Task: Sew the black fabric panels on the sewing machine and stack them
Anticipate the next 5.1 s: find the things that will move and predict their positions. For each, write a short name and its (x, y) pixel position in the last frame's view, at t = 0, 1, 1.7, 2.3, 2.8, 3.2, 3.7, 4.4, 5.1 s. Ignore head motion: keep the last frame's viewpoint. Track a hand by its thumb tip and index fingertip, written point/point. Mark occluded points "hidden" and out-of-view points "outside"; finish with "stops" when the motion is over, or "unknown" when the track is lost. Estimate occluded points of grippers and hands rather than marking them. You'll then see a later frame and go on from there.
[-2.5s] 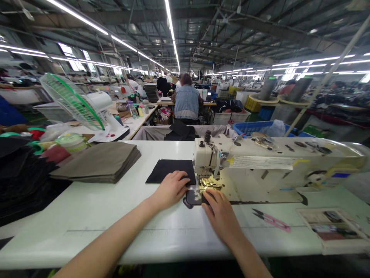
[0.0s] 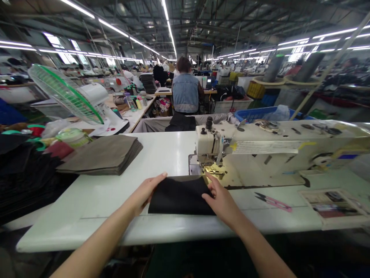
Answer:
black fabric panel with olive backing: (181, 195) (187, 196) (186, 198) (185, 199) (187, 199) (180, 188) (181, 186) (181, 174) (178, 159)
left hand: (170, 176)/(169, 189) (169, 184)/(166, 187) (166, 184)/(165, 188) (171, 188)/(180, 181) (192, 199)/(192, 182) (201, 195)/(203, 177) (200, 193)/(204, 175) (197, 202)/(207, 190) (196, 178)/(202, 170)
right hand: (205, 194)/(204, 175) (206, 189)/(203, 186) (207, 191)/(203, 188) (205, 192)/(193, 185) (209, 198)/(203, 187) (206, 189)/(202, 179) (206, 187)/(201, 178) (210, 197)/(204, 190) (207, 187)/(204, 181)

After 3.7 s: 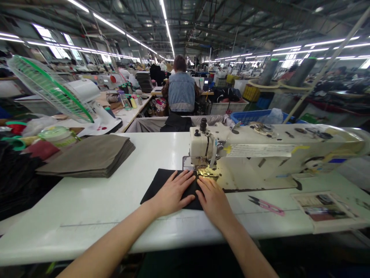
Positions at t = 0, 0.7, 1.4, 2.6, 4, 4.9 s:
black fabric panel with olive backing: (173, 189) (173, 177) (171, 161) (170, 162) (176, 199) (175, 189)
left hand: (194, 197)/(198, 178) (190, 206)/(200, 194) (189, 180)/(196, 173) (184, 177)/(185, 166) (187, 204)/(193, 185) (188, 195)/(194, 178)
right hand: (199, 190)/(195, 181) (204, 201)/(197, 193) (201, 190)/(198, 184) (207, 190)/(204, 185) (198, 196)/(193, 185) (200, 189)/(195, 179)

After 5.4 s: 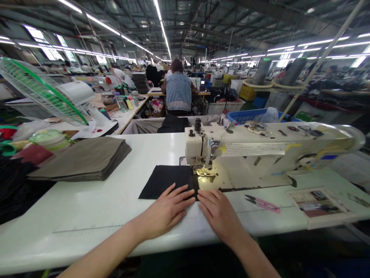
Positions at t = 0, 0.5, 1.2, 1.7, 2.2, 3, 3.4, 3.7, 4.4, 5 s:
black fabric panel with olive backing: (170, 182) (169, 165) (167, 163) (164, 166) hidden hidden hidden hidden hidden hidden
black fabric panel with olive backing: (81, 158) (81, 158) (81, 158) (81, 158) (81, 158) (78, 158) (157, 192) (181, 223) (179, 199) (180, 202)
left hand: (185, 213)/(199, 202) (184, 184)/(193, 177) (184, 182)/(193, 175) (180, 185)/(188, 177) (139, 164)/(143, 164) (99, 158)/(95, 162) (170, 225)/(172, 228) outside (165, 192)/(163, 194) (162, 195)/(157, 200)
right hand: (200, 204)/(195, 197) (198, 182)/(195, 179) (199, 190)/(195, 182) (199, 190)/(195, 184) (197, 195)/(196, 186) (198, 195)/(196, 186) (183, 233)/(176, 203) (223, 243)/(206, 248) (201, 196)/(198, 190) (202, 196)/(198, 194)

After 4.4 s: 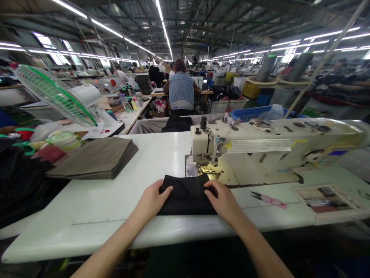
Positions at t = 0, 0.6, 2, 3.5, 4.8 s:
black fabric panel with olive backing: (186, 195) (187, 197) (186, 200) (176, 188) (176, 172)
left hand: (173, 187)/(171, 190) (170, 191)/(165, 195) (163, 186)/(162, 191) (197, 192)/(200, 175) (194, 194)/(202, 186)
right hand: (207, 192)/(204, 186) (208, 191)/(204, 190) (208, 193)/(204, 193) (203, 188)/(198, 181) (203, 188)/(200, 184)

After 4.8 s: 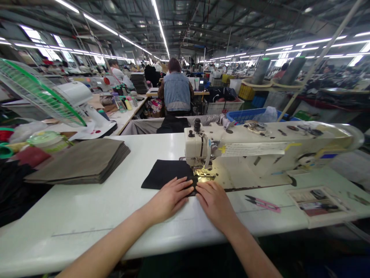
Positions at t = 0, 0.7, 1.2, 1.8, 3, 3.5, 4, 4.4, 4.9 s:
black fabric panel with olive backing: (169, 176) (166, 163) (167, 164) (166, 177) (172, 193) (169, 191) (169, 172) (166, 163) (165, 163)
left hand: (188, 199)/(196, 190) (186, 181)/(193, 174) (183, 177)/(183, 164) (151, 178)/(155, 156) (190, 199)/(195, 181) (187, 222)/(201, 207) (185, 193)/(195, 185) (185, 180)/(193, 174) (185, 181)/(192, 174)
right hand: (198, 193)/(194, 188) (199, 194)/(196, 185) (201, 196)/(197, 188) (203, 196)/(200, 190) (199, 193)/(192, 186) (203, 213)/(197, 204) (198, 187)/(195, 186) (198, 186)/(195, 183) (200, 193)/(196, 184)

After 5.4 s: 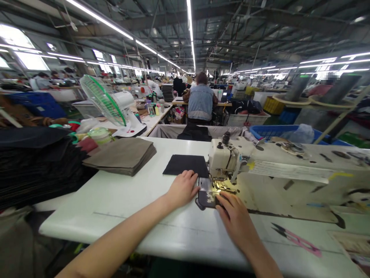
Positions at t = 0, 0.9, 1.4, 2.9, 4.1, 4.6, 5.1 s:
black fabric panel with olive backing: (120, 153) (119, 151) (178, 190) (202, 214) stops
left hand: (199, 188)/(199, 179) (136, 156)/(132, 160) (187, 231)/(190, 235) (187, 200)/(183, 203) (188, 196)/(185, 201) (182, 193)/(179, 200) (182, 195)/(180, 201)
right hand: (219, 206)/(216, 197) (218, 211)/(217, 200) (205, 243)/(200, 212) (223, 210)/(219, 205) stops

